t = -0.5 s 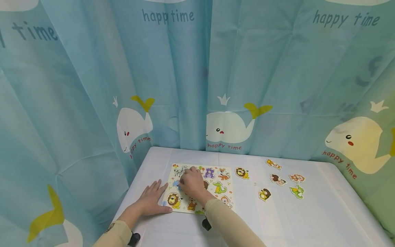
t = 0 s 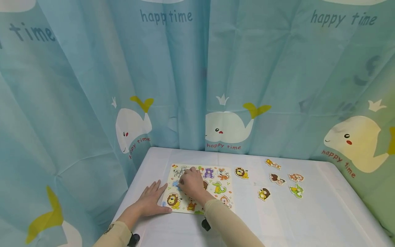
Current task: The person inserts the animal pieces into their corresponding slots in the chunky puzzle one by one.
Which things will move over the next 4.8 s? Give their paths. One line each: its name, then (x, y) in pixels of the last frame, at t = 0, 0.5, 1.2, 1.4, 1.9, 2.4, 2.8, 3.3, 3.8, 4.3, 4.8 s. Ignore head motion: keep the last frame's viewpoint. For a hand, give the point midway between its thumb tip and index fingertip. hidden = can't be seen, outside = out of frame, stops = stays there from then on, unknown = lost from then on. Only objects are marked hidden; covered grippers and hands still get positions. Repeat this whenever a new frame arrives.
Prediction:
right hand: (179, 185) (179, 184) (181, 184) (185, 180) (201, 169) (215, 173) (240, 178) (263, 182) (268, 188) (267, 191) (267, 193)

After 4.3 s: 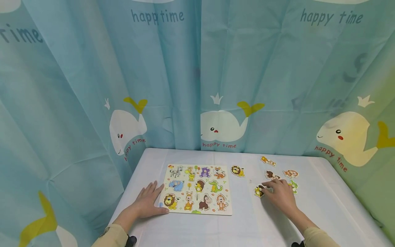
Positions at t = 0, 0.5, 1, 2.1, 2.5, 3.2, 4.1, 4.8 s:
brown and yellow bird puzzle piece: (259, 191) (259, 191) (259, 191) (258, 191) (258, 191) (258, 191) (229, 180) (209, 184)
right hand: (263, 189) (263, 190) (262, 192) (262, 192) (262, 193) (262, 192) (231, 180) (210, 183)

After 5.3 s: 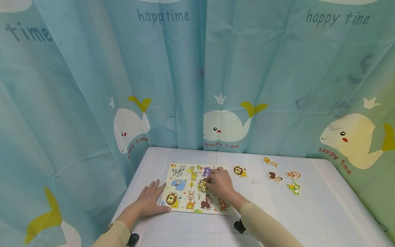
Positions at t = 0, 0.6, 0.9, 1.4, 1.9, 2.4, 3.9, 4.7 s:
right hand: (206, 185) (202, 186) (202, 186) (202, 186) (202, 186) (202, 186) (202, 186) (221, 173)

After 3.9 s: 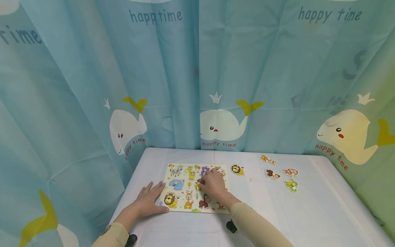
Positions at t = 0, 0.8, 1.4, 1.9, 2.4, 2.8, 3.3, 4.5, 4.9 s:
right hand: (200, 185) (219, 173) (247, 175) (281, 179) (293, 183) (297, 186) stops

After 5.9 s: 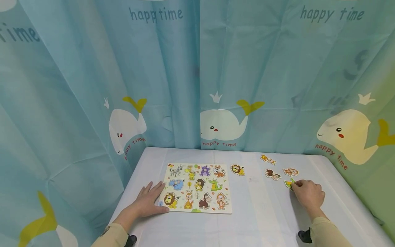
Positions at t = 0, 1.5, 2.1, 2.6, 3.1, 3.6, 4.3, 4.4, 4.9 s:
green crocodile puzzle piece: (289, 183) (243, 176) (229, 180) (221, 182) (216, 182) stops
right hand: (296, 186) (247, 177) (232, 181) (223, 183) (219, 184) stops

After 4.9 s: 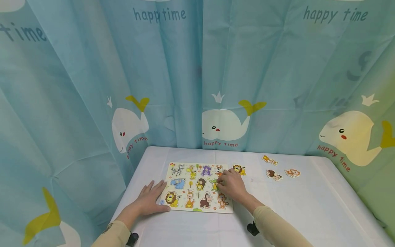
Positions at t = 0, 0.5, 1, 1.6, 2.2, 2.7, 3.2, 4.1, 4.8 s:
right hand: (218, 185) (217, 185) (217, 185) (217, 185) (217, 186) (217, 186) (228, 179) (244, 171) (241, 170)

